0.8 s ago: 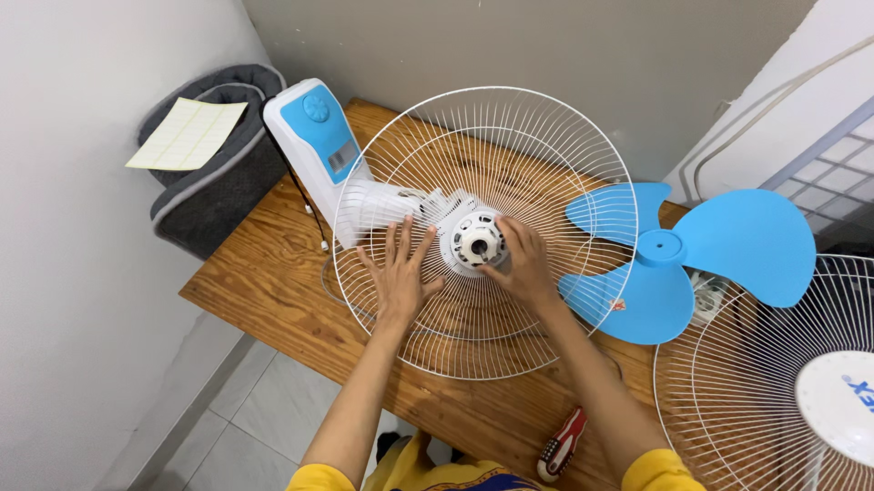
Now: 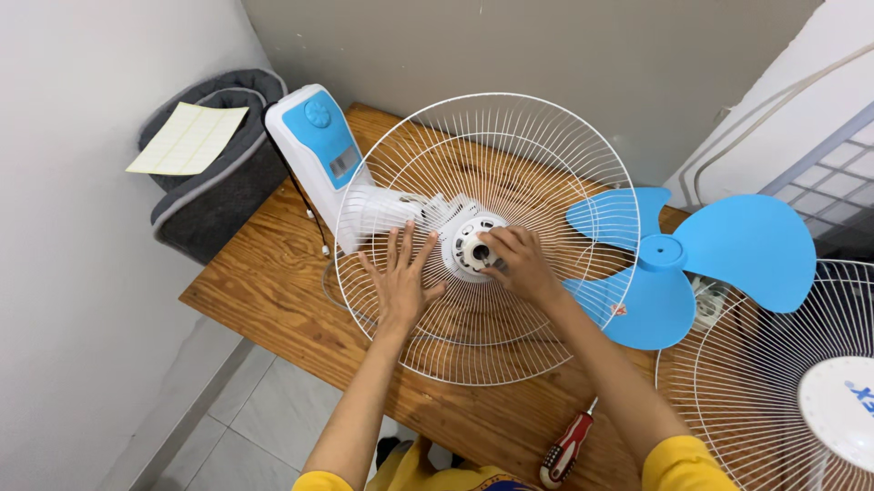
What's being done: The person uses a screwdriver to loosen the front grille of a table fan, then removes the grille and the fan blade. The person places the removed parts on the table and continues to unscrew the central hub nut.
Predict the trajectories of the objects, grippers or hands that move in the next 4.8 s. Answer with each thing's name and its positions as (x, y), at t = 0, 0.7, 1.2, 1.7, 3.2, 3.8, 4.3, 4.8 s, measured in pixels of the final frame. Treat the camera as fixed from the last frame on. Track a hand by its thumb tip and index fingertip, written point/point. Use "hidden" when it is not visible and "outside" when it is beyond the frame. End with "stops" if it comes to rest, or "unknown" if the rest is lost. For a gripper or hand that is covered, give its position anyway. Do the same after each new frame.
right hand: (483, 277)/(482, 237) (468, 284)/(514, 244) (462, 275)/(499, 241) (484, 277)/(484, 237) (488, 272)/(473, 236) (455, 271)/(503, 243) (463, 271)/(492, 239) (492, 264)/(470, 231)

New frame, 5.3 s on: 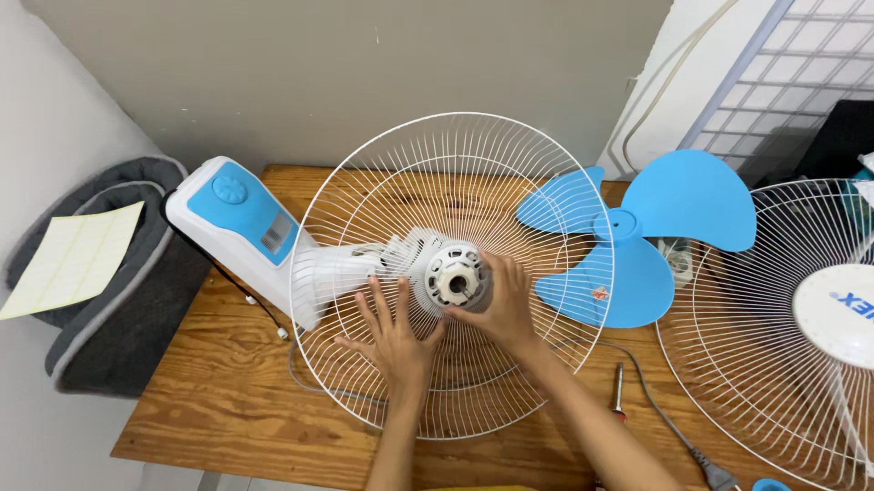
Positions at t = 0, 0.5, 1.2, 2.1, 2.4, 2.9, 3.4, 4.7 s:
right hand: (443, 317)/(482, 251) (451, 310)/(461, 270) (461, 319)/(459, 264) (472, 309)/(462, 267) (486, 283)/(448, 274) (430, 311)/(475, 275) (462, 311)/(449, 279) (474, 300)/(451, 269)

